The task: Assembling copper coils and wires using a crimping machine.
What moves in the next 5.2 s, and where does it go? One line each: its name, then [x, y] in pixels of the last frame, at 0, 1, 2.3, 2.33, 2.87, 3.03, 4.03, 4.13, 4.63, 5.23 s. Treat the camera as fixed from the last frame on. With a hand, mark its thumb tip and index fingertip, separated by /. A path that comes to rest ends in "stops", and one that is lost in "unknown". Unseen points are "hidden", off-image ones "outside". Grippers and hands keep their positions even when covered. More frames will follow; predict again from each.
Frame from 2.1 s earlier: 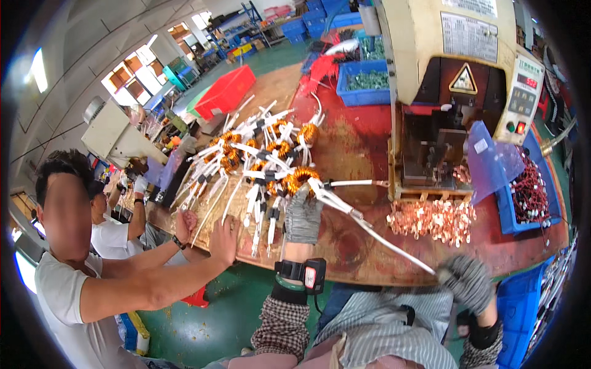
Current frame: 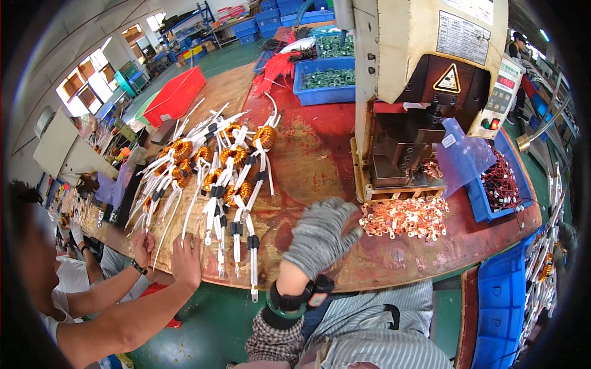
copper coil with white leads: [265, 137] [307, 173] [353, 257] [369, 268] [419, 177] [359, 236] [353, 210] [327, 209] [319, 191] [314, 192]
left hand: [361, 227]/[355, 203] [286, 217]/[277, 207] [353, 267]/[333, 219] [372, 276]/[358, 220] [380, 275]/[380, 252] [345, 263]/[354, 229] [326, 247]/[348, 198] [313, 245]/[332, 197] [312, 219]/[322, 186] [304, 217]/[319, 187]
right hand: [539, 261]/[543, 243] [404, 263]/[406, 253] [394, 263]/[382, 251] [400, 253]/[387, 239] [442, 240]/[447, 197] [405, 277]/[393, 254] [418, 248]/[416, 264] [443, 226]/[438, 239] [487, 161]/[488, 158] [540, 128]/[542, 126]

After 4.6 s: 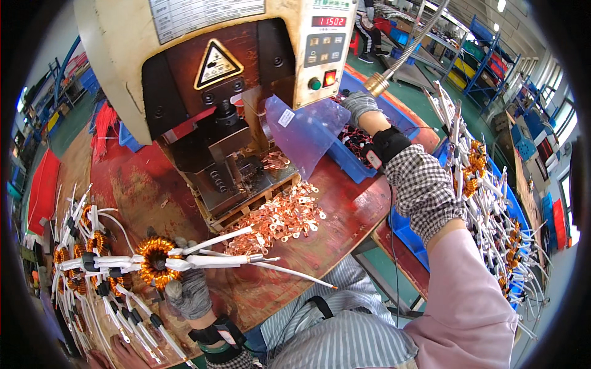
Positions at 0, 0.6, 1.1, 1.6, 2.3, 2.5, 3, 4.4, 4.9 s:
copper coil with white leads: [158, 262] [157, 262] [160, 260] [161, 264] [164, 265] [164, 265] [168, 261] [141, 282] [142, 249]
black ring component with red-black wires: hidden [403, 69] [455, 117] [283, 227] [275, 233] [269, 231] [275, 245] [185, 272] [176, 230]
left hand: [170, 290]/[168, 244] [166, 289]/[167, 245] [172, 284]/[170, 240] [178, 293]/[172, 243] [179, 292]/[177, 244] [180, 293]/[176, 244] [168, 292]/[175, 241] [150, 324]/[147, 262] [140, 276]/[144, 234]
right hand: [348, 114]/[349, 109] [407, 54]/[409, 52] [455, 134]/[440, 121] [293, 230]/[288, 240] [289, 234]/[275, 240] [287, 238]/[267, 218] [286, 263]/[272, 226] [243, 228]/[238, 222] [277, 241]/[273, 235]

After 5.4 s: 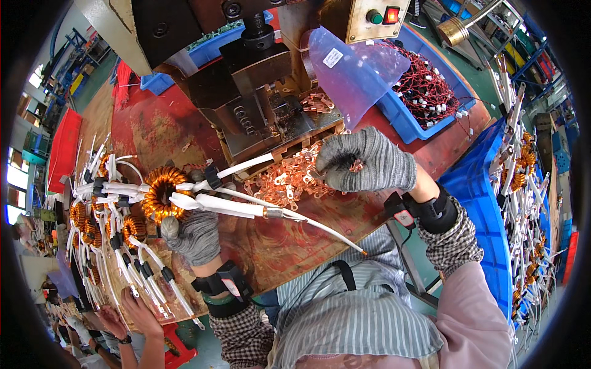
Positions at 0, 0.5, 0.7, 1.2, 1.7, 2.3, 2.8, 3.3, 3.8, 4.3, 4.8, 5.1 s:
copper coil with white leads: [166, 195] [168, 193] [169, 193] [170, 193] [166, 184] [164, 179] [164, 179] [164, 181] [164, 180] [141, 223] [146, 226] [148, 224]
black ring component with red-black wires: [211, 177] [214, 174] [215, 174] [217, 175] [216, 168] [206, 161] [200, 160] [200, 162] [201, 159] [181, 192] [175, 202] [175, 202]
copper ring terminal: [356, 166] [306, 168] [308, 163] [286, 153] [288, 153] [274, 126] [271, 121] hidden hidden hidden hidden hidden
left hand: [166, 226]/[173, 183] [168, 222]/[173, 181] [170, 223]/[173, 182] [168, 224]/[177, 183] [166, 214]/[175, 170] [162, 203]/[161, 171] [155, 199]/[158, 168] [154, 201]/[160, 170] [161, 202]/[164, 169] [137, 229]/[142, 208] [150, 241]/[154, 242] [287, 236]/[287, 217]
right hand: [333, 183]/[325, 168] [326, 163]/[315, 158] [323, 163]/[313, 152] [301, 152]/[290, 145] [300, 148]/[285, 145] [284, 118]/[279, 114] [281, 114]/[278, 110] [287, 106]/[287, 106] [332, 162]/[328, 149] [349, 238]/[342, 223] [308, 229]/[312, 222] [311, 231]/[316, 225]

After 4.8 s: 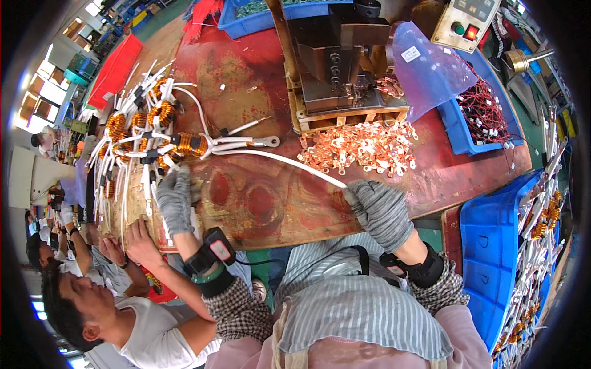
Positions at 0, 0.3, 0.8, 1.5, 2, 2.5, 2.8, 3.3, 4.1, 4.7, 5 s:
copper coil with white leads: [189, 145] [193, 142] [194, 144] [196, 143] [184, 149] [196, 144] [201, 147] [182, 147] [178, 160] stops
blue-handled cutting pliers: hidden hidden hidden hidden hidden hidden hidden [436, 98] [397, 173] [342, 165] [342, 163]
left hand: [184, 165]/[186, 168] [327, 195]/[335, 177] [324, 215]/[335, 201] [338, 169]/[350, 151] [358, 185]/[359, 174] [357, 177]/[365, 168] [365, 183]/[371, 174] [344, 167]/[352, 153] [294, 152]/[304, 138] [292, 160]/[300, 149] [294, 160]/[301, 150]
right hand: [349, 196]/[353, 191] [351, 198]/[356, 195] [337, 170]/[336, 158] [374, 164]/[370, 156] [387, 150]/[380, 141] outside unknown

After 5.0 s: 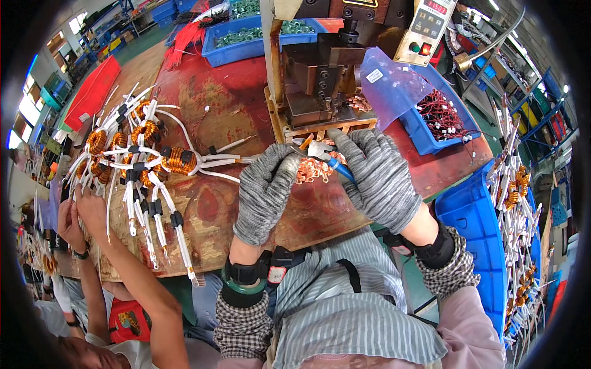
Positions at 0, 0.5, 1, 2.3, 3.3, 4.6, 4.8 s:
blue-handled cutting pliers: [332, 161] [330, 164] [319, 164] [411, 134] [326, 179] [334, 168] [344, 168]
left hand: [292, 161]/[296, 154] [294, 159]/[296, 159] [281, 178]/[278, 152] [312, 175]/[300, 163] [288, 175]/[288, 167] [288, 193]/[287, 179] [291, 196]/[292, 183]
right hand: [349, 173]/[339, 130] [334, 181]/[328, 156] [321, 178]/[311, 134] [386, 142]/[380, 131] [325, 202]/[327, 162] [339, 180]/[339, 150] [338, 189]/[326, 167]

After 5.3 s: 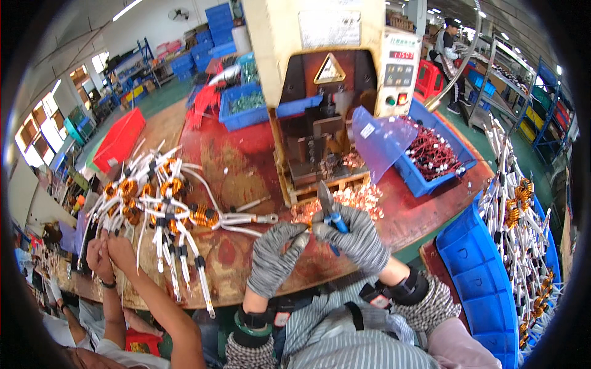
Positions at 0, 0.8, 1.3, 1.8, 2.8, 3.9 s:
copper coil with white leads: [204, 217] [222, 211] [220, 216] [224, 215] [221, 220] [222, 220]
blue-handled cutting pliers: [333, 216] [342, 232] [323, 248] [324, 248] [332, 257] [404, 209]
left hand: [304, 239]/[302, 230] [295, 254]/[294, 243] [297, 270]/[295, 256] [298, 267]/[298, 255] [305, 278]/[309, 264] [311, 261]/[310, 249]
right hand: [317, 229]/[316, 223] [351, 228]/[342, 211] [333, 239]/[313, 223] [331, 244]/[327, 230] [337, 251]/[326, 238] [398, 207]/[384, 213]

